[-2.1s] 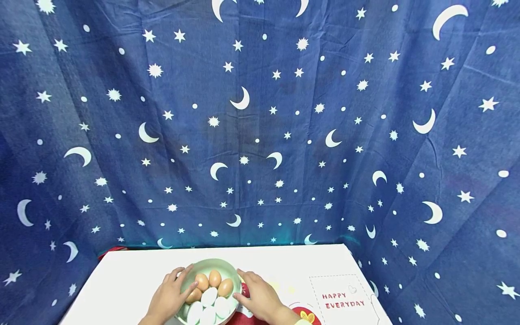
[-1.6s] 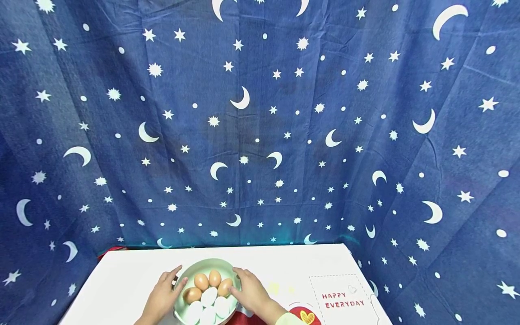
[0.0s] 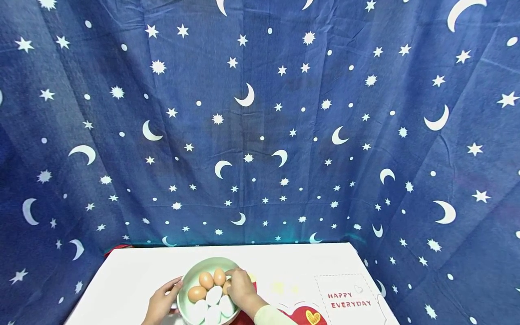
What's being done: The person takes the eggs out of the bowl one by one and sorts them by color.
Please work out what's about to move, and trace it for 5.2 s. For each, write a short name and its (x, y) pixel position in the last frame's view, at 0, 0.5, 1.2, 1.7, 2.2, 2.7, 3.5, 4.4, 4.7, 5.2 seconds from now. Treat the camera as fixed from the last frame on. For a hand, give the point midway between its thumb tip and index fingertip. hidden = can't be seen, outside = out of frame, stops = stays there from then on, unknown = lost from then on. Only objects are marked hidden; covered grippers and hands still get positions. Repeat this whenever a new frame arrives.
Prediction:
brown egg: (227, 288) (227, 288) (225, 289) (225, 288) (224, 286) (223, 285) (226, 281) (256, 278) (266, 278) (283, 279)
right hand: (229, 284) (228, 287) (227, 286) (227, 289) (224, 287) (223, 286) (227, 283) (257, 274) (268, 275) (284, 276)

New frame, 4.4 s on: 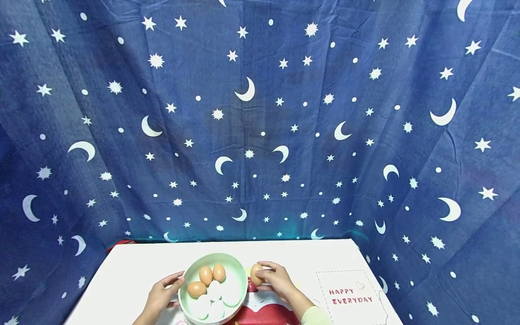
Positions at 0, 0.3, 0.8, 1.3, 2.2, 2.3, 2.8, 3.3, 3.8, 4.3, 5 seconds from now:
brown egg: (257, 274) (267, 275) (285, 276) stops
right hand: (258, 270) (269, 272) (285, 273) (288, 273) (288, 274) (287, 274) (289, 270) (280, 255) (243, 253) (221, 265) (220, 271)

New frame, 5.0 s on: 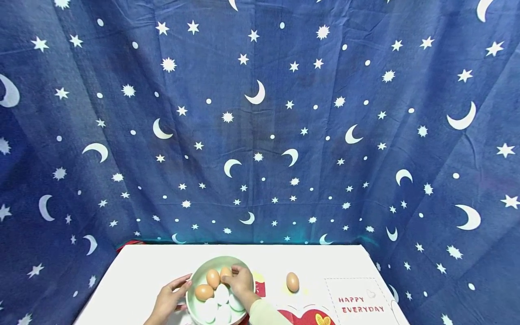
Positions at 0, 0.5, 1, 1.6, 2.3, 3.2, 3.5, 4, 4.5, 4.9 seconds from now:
brown egg: (226, 275) (225, 275) (226, 275) (225, 274) (230, 273) (258, 281) (276, 282) (296, 280) (309, 278) (308, 281)
right hand: (228, 274) (226, 277) (226, 277) (226, 276) (232, 274) (259, 283) (278, 284) (300, 280) (312, 278) (311, 282)

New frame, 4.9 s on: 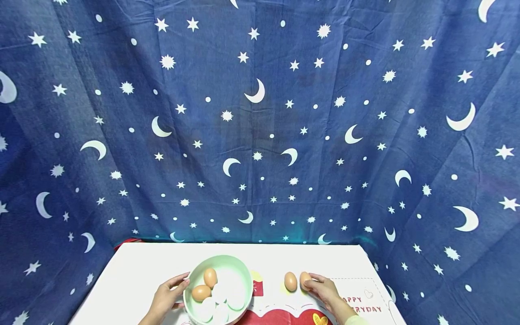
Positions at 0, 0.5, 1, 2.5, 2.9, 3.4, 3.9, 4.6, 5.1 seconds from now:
right hand: (309, 281) (308, 281) (307, 280) (271, 247) (232, 253) (218, 268) (214, 276) stops

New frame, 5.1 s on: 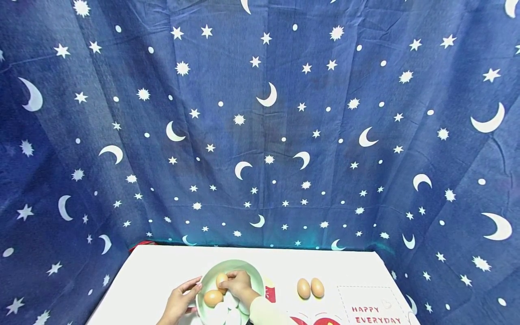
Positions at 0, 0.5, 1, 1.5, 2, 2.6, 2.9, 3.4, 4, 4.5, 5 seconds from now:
brown egg: (222, 282) (224, 280) (231, 274) (235, 276) (248, 283) (283, 289) (303, 290) (328, 286) (334, 286) (332, 288) (331, 289)
right hand: (223, 283) (226, 280) (232, 274) (237, 276) (249, 284) (286, 289) (307, 290) (331, 287) (337, 286) (336, 287) (334, 288)

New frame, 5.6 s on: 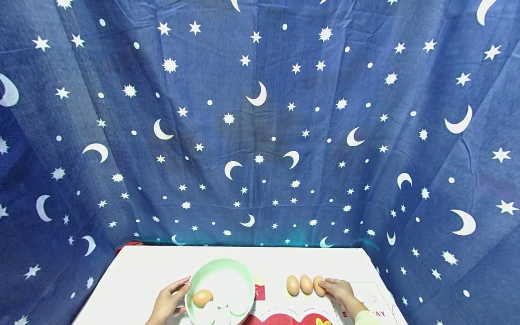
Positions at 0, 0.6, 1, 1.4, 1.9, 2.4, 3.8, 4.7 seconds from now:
brown egg: (202, 298) (202, 298) (202, 298) (202, 298) (202, 298) (202, 299) (203, 297) (205, 282)
right hand: (325, 285) (310, 253) (262, 249) (228, 260) (212, 278) (205, 290) (202, 298) (206, 284)

